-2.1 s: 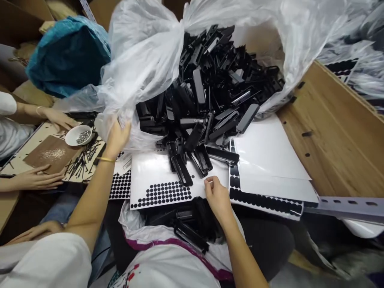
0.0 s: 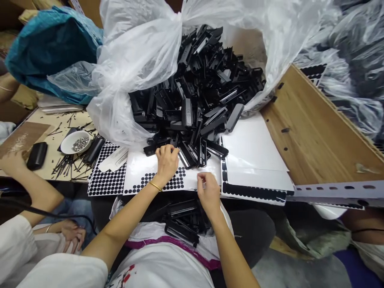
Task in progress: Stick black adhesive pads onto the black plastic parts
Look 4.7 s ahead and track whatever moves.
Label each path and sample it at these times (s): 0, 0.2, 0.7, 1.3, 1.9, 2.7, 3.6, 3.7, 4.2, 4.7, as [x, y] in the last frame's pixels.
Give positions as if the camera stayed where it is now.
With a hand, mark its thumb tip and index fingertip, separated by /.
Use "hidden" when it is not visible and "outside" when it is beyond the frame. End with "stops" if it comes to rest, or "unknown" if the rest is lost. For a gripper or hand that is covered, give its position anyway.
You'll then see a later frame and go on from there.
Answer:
black plastic part: hidden [182, 152] [176, 164] [186, 183] [190, 186] [201, 189] [196, 185] [196, 185] [195, 184] [192, 183]
left hand: [177, 154]/[181, 151] [194, 149]/[187, 153] [176, 156]/[178, 161] [188, 175]/[187, 179] [193, 179]/[195, 180] [203, 182]/[205, 181] [195, 188]/[200, 179] [195, 187]/[200, 179] [195, 191]/[199, 180] [194, 196]/[198, 177]
right hand: [199, 175]/[195, 172] [191, 170]/[187, 170] [187, 169]/[188, 173] [191, 182]/[191, 186] [233, 198]/[232, 197] [218, 198]/[215, 203] [197, 187]/[200, 192] [197, 186]/[200, 192] [196, 186]/[198, 191] [195, 186]/[195, 191]

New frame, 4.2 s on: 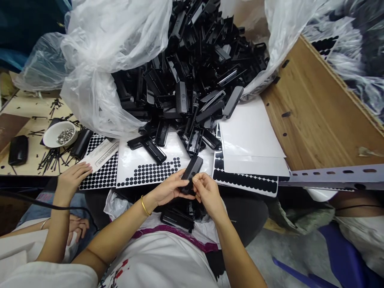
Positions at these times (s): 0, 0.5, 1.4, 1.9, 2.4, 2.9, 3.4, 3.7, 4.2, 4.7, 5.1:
black plastic part: [195, 142] [195, 142] [192, 142] [178, 165] [185, 174] [186, 175] [188, 179] [202, 180] [190, 188] [186, 193] [185, 193]
left hand: [191, 182]/[195, 170] [190, 186]/[195, 167] [200, 141]/[197, 143] [177, 162]/[179, 159] [186, 169]/[185, 165] [188, 170]/[188, 167] [190, 168]/[191, 172] [205, 170]/[208, 172] [197, 176]/[197, 175] [195, 181]/[195, 179] [195, 181]/[195, 179]
right hand: [192, 176]/[194, 181] [191, 177]/[191, 181] [179, 175]/[177, 177] [183, 174]/[185, 178] [191, 171]/[191, 174] [192, 173]/[191, 176] [228, 185]/[227, 186] [228, 185]/[224, 188] [210, 179]/[212, 185] [201, 180]/[202, 186] [200, 180]/[200, 185]

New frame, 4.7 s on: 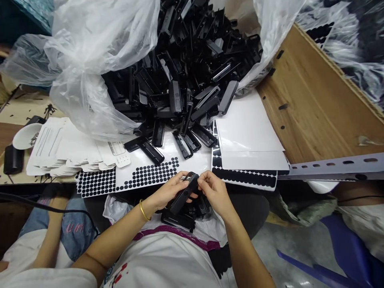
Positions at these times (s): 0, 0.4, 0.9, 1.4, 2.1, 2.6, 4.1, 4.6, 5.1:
black plastic part: [152, 152] [152, 152] [152, 152] [147, 151] [178, 173] [176, 175] [204, 183] [185, 191] [183, 191]
left hand: [192, 180]/[193, 178] [193, 180]/[193, 178] [191, 188]/[192, 182] [152, 147]/[148, 152] [179, 166]/[181, 165] [180, 166]/[178, 170] [212, 172]/[203, 178] [192, 177]/[191, 176] [190, 177]/[190, 177]
right hand: [198, 179]/[200, 185] [197, 178]/[198, 183] [198, 177]/[198, 175] [177, 174]/[175, 174] [184, 170]/[184, 174] [184, 172]/[183, 174] [219, 188]/[215, 192] [202, 178]/[204, 184] [195, 176]/[198, 183]

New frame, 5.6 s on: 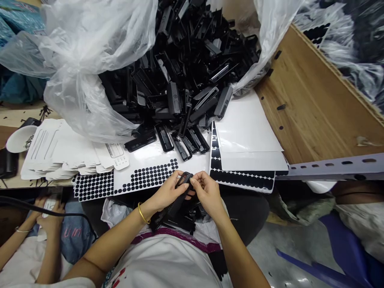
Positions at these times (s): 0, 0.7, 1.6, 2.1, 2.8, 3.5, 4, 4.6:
black plastic part: [182, 146] [182, 148] [176, 154] [174, 161] [184, 177] [205, 182] [205, 181] [189, 195]
left hand: [192, 182]/[188, 179] [189, 145]/[183, 149] [179, 152]/[176, 159] [173, 157]/[172, 164] [183, 172]/[182, 175] [211, 171]/[213, 177] [209, 170]/[211, 176] [195, 184]/[197, 181]
right hand: [191, 177]/[193, 183] [184, 178]/[181, 180] [181, 176]/[185, 179] [191, 172]/[191, 176] [189, 176]/[189, 180] [226, 187]/[223, 191] [227, 187]/[224, 191] [204, 182]/[206, 187]

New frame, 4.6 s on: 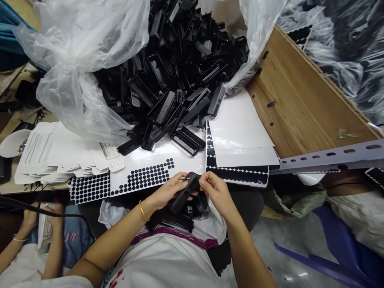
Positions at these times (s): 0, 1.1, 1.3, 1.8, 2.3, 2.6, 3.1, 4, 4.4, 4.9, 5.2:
black plastic part: [185, 143] [185, 143] [185, 143] [185, 143] [185, 143] [185, 143] [184, 143] [179, 172] [183, 176] [205, 177] [214, 165]
left hand: [191, 181]/[193, 178] [191, 181]/[191, 179] [193, 183]/[191, 180] [191, 184]/[189, 180] [192, 183]/[187, 180] [190, 196]/[191, 193] [178, 147]/[179, 148] [179, 168]/[181, 165] [183, 169]/[184, 171] [207, 167]/[206, 174] [217, 157]/[208, 164]
right hand: [199, 178]/[201, 184] [195, 179]/[197, 183] [194, 178]/[196, 183] [192, 177]/[192, 182] [190, 178]/[191, 179] [209, 171]/[211, 168] [171, 168]/[171, 167] [184, 170]/[184, 174] [197, 175]/[196, 175] [231, 183]/[227, 184] [227, 175]/[223, 177]

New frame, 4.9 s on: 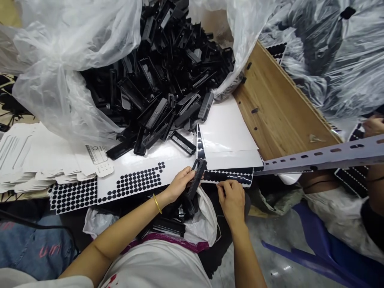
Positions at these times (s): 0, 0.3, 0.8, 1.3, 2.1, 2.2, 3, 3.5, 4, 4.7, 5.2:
black plastic part: [196, 179] [204, 167] [216, 150] [209, 156] [169, 191] [168, 192] [168, 192] [168, 191] [166, 191] hidden hidden
black plastic part: hidden hidden hidden hidden hidden hidden [140, 141] [140, 141] [140, 141] [141, 139] [158, 144]
sheet of oblong black adhesive pads: [227, 176] [226, 172] [232, 167] [231, 169] [221, 172] stops
left hand: [198, 169]/[196, 176] [207, 159]/[199, 167] [219, 140]/[208, 148] [212, 147]/[207, 154] [174, 179]/[176, 171] [173, 179]/[176, 171] [173, 178]/[175, 171] [178, 178]/[175, 171] [177, 180]/[173, 171] [148, 140]/[143, 139] [157, 157]/[152, 157]
right hand: [220, 184]/[217, 185] [216, 177]/[213, 179] [216, 169]/[215, 173] [191, 191]/[190, 198] [183, 175]/[190, 171] [182, 175]/[190, 171] [181, 175]/[188, 173] [181, 176]/[186, 175] [189, 172]/[193, 160] [167, 171]/[164, 170] [168, 168]/[170, 172]

